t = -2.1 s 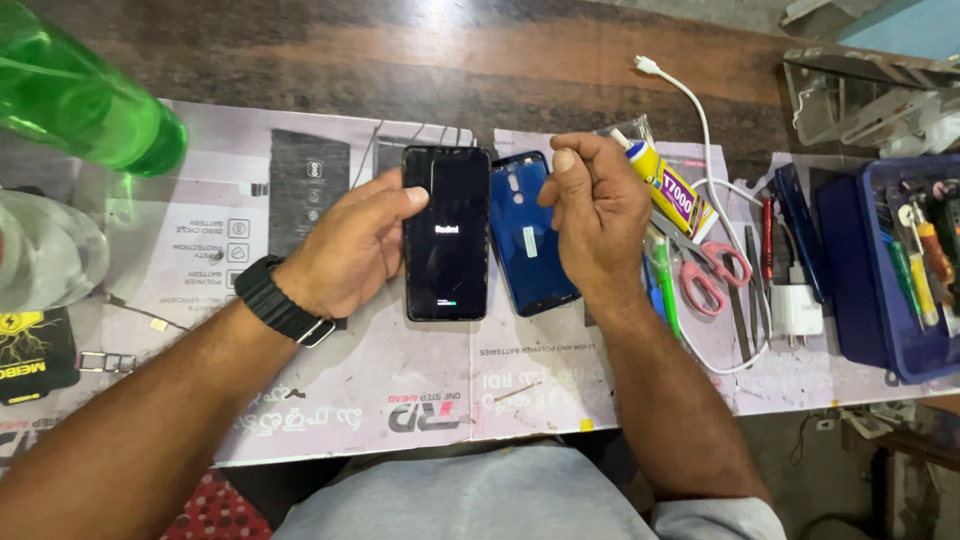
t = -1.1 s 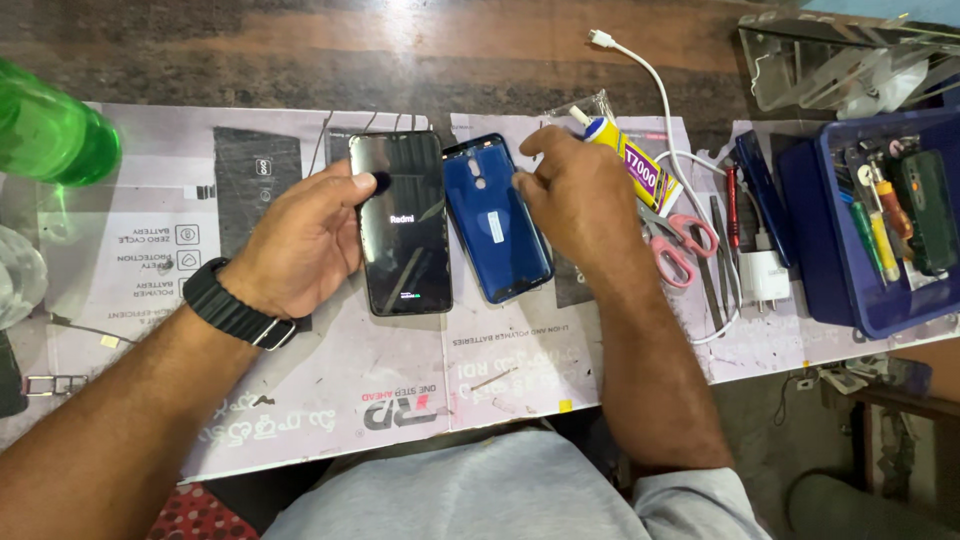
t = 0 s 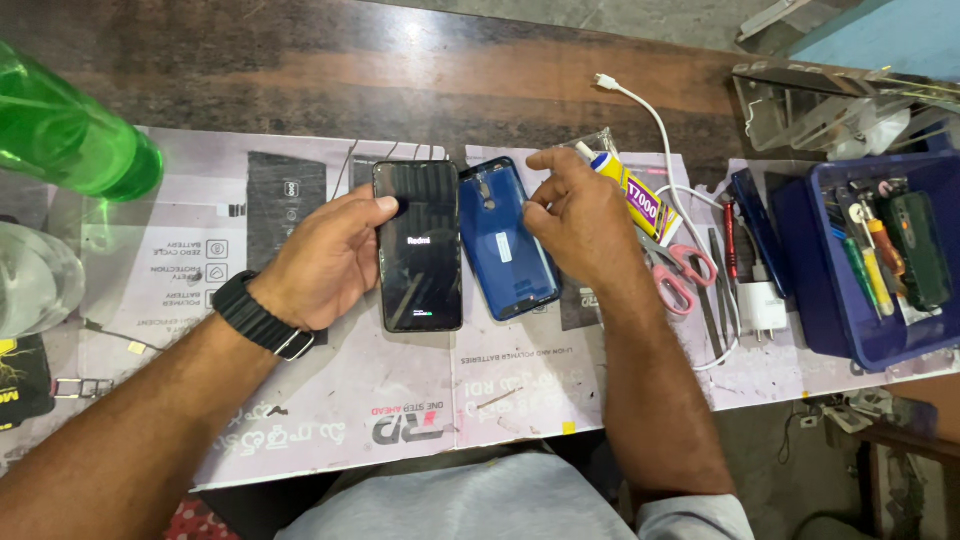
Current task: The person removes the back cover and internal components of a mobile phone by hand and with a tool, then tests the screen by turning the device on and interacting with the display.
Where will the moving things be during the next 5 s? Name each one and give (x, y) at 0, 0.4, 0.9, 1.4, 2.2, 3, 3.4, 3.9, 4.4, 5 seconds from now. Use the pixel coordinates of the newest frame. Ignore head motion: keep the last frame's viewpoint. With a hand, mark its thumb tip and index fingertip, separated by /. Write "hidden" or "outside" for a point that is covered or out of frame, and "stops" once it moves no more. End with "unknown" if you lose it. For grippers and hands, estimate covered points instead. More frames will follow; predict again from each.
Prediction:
black smartphone without back cover: (418, 246) (419, 244) (417, 244) (418, 245) (425, 240) (427, 242) (431, 240) (415, 228) (355, 258) (358, 271)
left hand: (388, 201)/(422, 201) (390, 197)/(423, 205) (392, 200)/(421, 200) (391, 202)/(423, 199) (389, 215)/(431, 189) (396, 219)/(431, 194) (405, 238)/(432, 191) (384, 217)/(411, 186) (278, 156)/(441, 209) (291, 169)/(456, 227)
right hand: (532, 208)/(534, 162) (528, 215)/(527, 167) (531, 211)/(526, 165) (531, 207)/(534, 165) (470, 253)/(451, 228) (473, 252)/(455, 228) (476, 249)/(458, 226) (452, 262)/(439, 206) (413, 340)/(427, 230) (471, 318)/(463, 202)

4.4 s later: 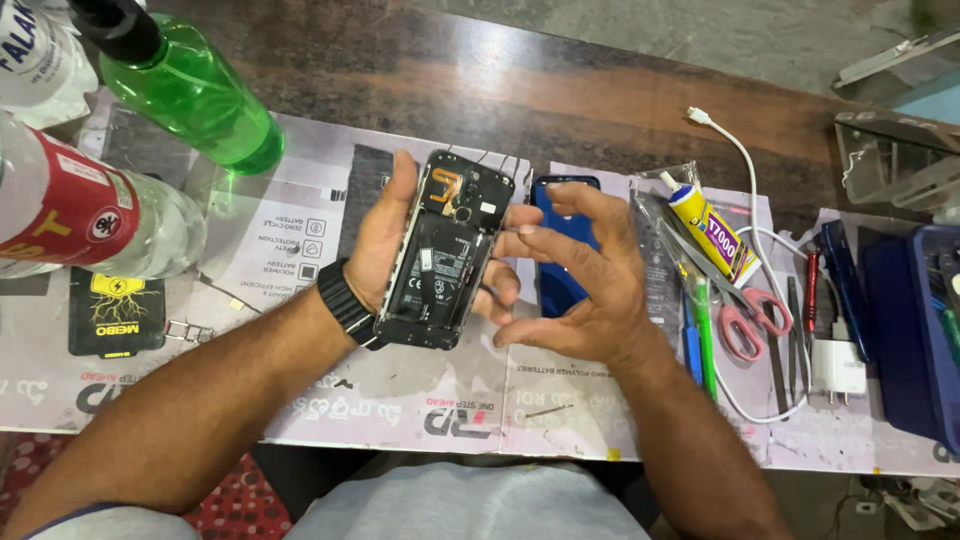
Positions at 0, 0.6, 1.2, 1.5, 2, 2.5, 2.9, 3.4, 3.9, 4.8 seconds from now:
black smartphone without back cover: (446, 251) (449, 262) (428, 223) (429, 220) (443, 219) (442, 224) stops
blue phone back cover: (566, 245) (566, 245) (566, 245) (566, 245) (605, 203) (579, 212) (562, 212) (541, 203) (534, 215) (531, 215)
left hand: (396, 148)/(533, 216) (409, 161)/(544, 235) (364, 129)/(504, 178) (364, 127)/(503, 172) (384, 124)/(522, 169) (385, 127)/(523, 168) (389, 125)/(522, 164) (384, 133)/(519, 166) (377, 133)/(501, 154) (380, 138)/(504, 158)
right hand: (488, 336)/(524, 233) (553, 323)/(557, 213) (566, 300)/(562, 215) (573, 263)/(634, 199) (593, 226)/(585, 198) (581, 228)/(569, 201) (587, 248)/(544, 194) (534, 274)/(556, 165) (531, 280)/(543, 176) (524, 284)/(541, 177)

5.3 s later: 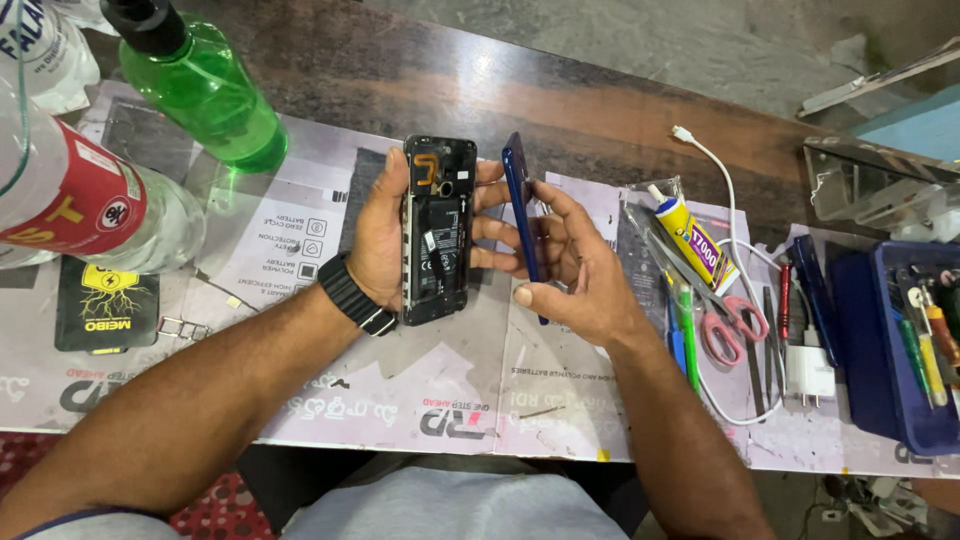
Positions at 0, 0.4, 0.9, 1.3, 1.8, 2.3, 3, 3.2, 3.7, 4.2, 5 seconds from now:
black smartphone without back cover: (438, 229) (440, 230) (438, 231) (439, 230) (439, 236) (447, 235) (446, 238) (444, 239) (443, 236) (439, 234) (489, 228)
blue phone back cover: (523, 224) (524, 223) (521, 223) (520, 224) (515, 217) (511, 212) (517, 210) (515, 210) (556, 203) (561, 208) (555, 192)
left hand: (387, 148)/(500, 168) (388, 147)/(501, 169) (390, 148)/(500, 172) (391, 145)/(502, 171) (390, 149)/(498, 173) (400, 148)/(507, 167) (399, 151)/(508, 175) (397, 154)/(505, 178) (398, 151)/(509, 176) (401, 148)/(488, 183) (458, 206)/(473, 191)
right hand: (520, 293)/(535, 187) (519, 292)/(536, 186) (518, 293)/(534, 189) (519, 294)/(537, 188) (512, 288)/(558, 185) (523, 283)/(578, 179) (527, 283)/(577, 179) (527, 282)/(574, 179) (586, 229)/(569, 194) (596, 213)/(626, 185) (508, 276)/(504, 266)

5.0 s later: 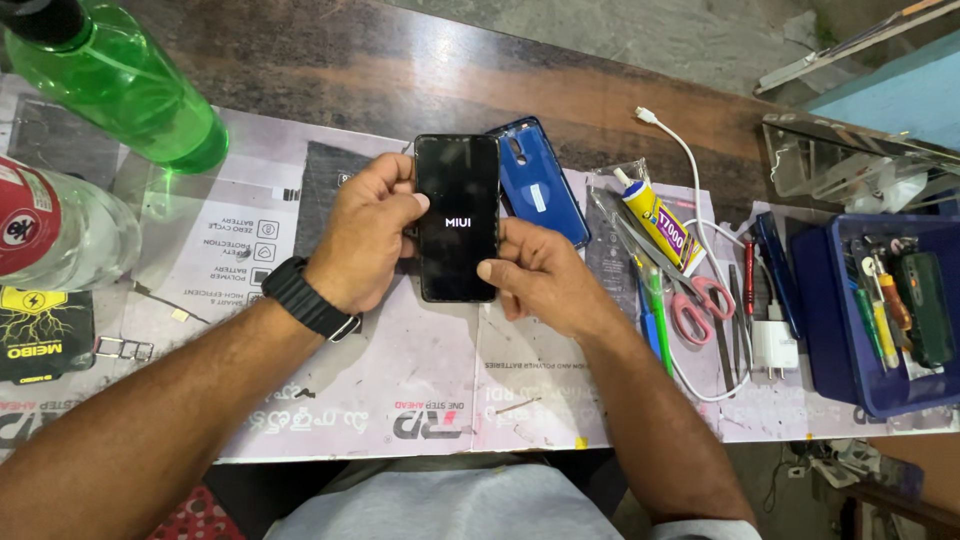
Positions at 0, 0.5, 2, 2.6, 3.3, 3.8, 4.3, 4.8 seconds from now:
black smartphone without back cover: (458, 219) (463, 237) (442, 178) (459, 162) stops
left hand: (423, 198)/(438, 181) (432, 205)/(444, 181) (418, 215)/(411, 171) (411, 240)/(410, 215) (415, 251)/(413, 237) (419, 253)/(414, 243) (414, 253)/(407, 243) (405, 246)/(395, 234)
right hand: (480, 268)/(476, 257) (487, 278)/(481, 248) (476, 258)/(480, 242) (496, 262)/(503, 251) (626, 516)/(624, 504) (552, 471)/(546, 459) (545, 412)/(539, 400) (704, 513)/(696, 486)

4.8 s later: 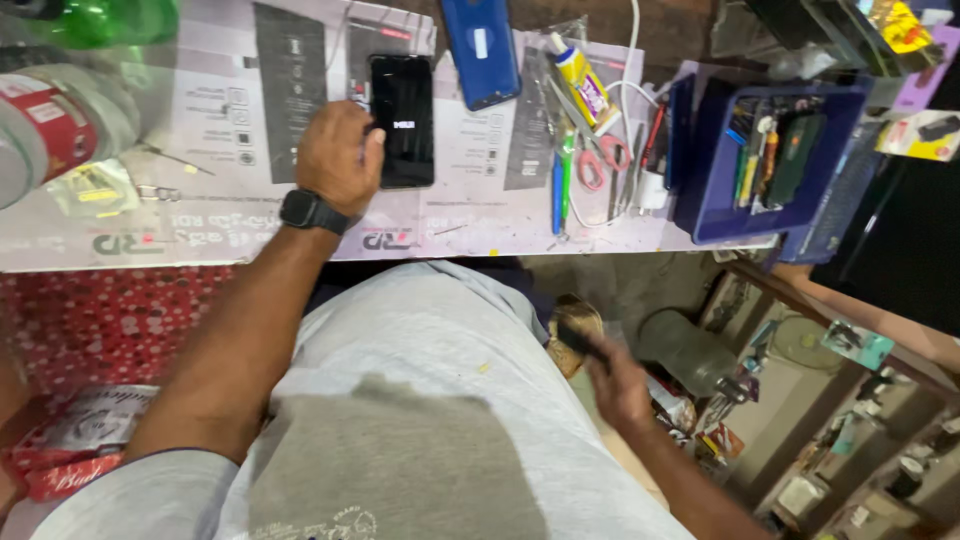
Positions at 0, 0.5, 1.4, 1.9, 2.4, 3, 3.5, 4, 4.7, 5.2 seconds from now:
black folding wallet: (582, 341) (452, 178) (453, 173) (441, 180) (436, 174) (429, 173) (434, 173) (446, 178) (455, 190) (485, 192)
left hand: (376, 133)/(366, 121) (428, 103)/(471, 102) (421, 228)/(410, 153) (414, 224)/(408, 163) (410, 219)/(405, 169) (410, 215)/(405, 178) (411, 214)/(405, 175) (416, 205)/(385, 153) (443, 181)/(442, 163) (470, 207)/(473, 181)
right hand: (584, 344)/(589, 325) (439, 226)/(441, 149) (514, 150)/(500, 150) (444, 200)/(447, 180) (445, 185)/(436, 169) (425, 177)/(420, 151) (438, 124)/(436, 119) (505, 75)/(511, 61) (431, 236)/(461, 167) (468, 206)/(464, 166)

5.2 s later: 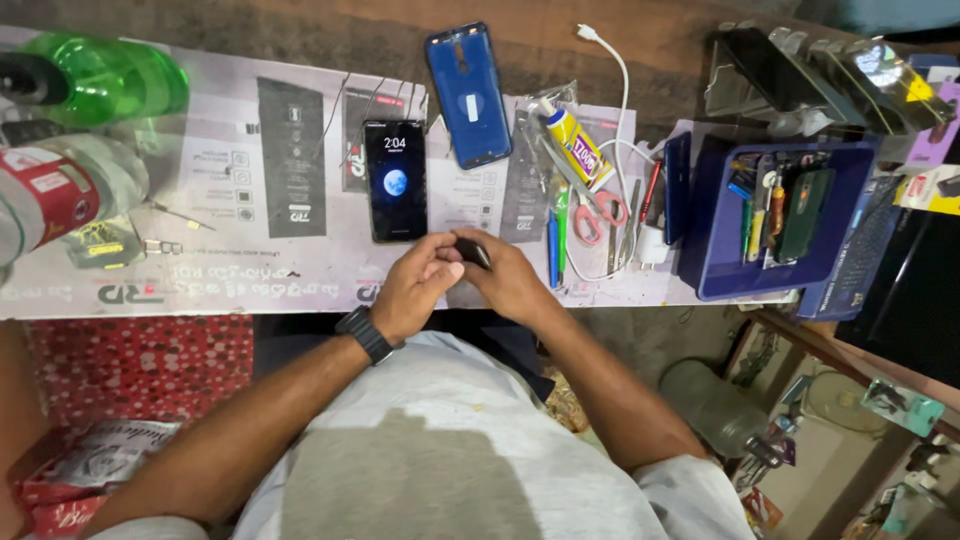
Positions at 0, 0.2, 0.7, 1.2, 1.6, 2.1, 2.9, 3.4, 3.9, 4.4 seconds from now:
black smartphone without back cover: (396, 181) (396, 181) (396, 181) (396, 181) (396, 181) (396, 181) (396, 181) (393, 142) (417, 141) (389, 190)
black folding wallet: (470, 253) (540, 340) (550, 381) (557, 414) hidden hidden hidden hidden hidden hidden
left hand: (455, 270)/(459, 244) (426, 276)/(433, 264) (338, 240)/(329, 243) (482, 342)/(474, 330) (528, 403)/(524, 397) (572, 480)/(578, 473) (374, 192)/(365, 157) (358, 175)/(348, 146) (368, 165)/(370, 144) (328, 165)/(415, 177)
right hand: (453, 268)/(449, 230) (545, 366)/(538, 322) (541, 400)/(536, 383) (551, 406)/(540, 396) (536, 395)/(536, 372) (556, 368)/(558, 389) (543, 385)/(548, 384) (370, 196)/(417, 130) (402, 210)/(458, 125) (392, 247)/(431, 209)

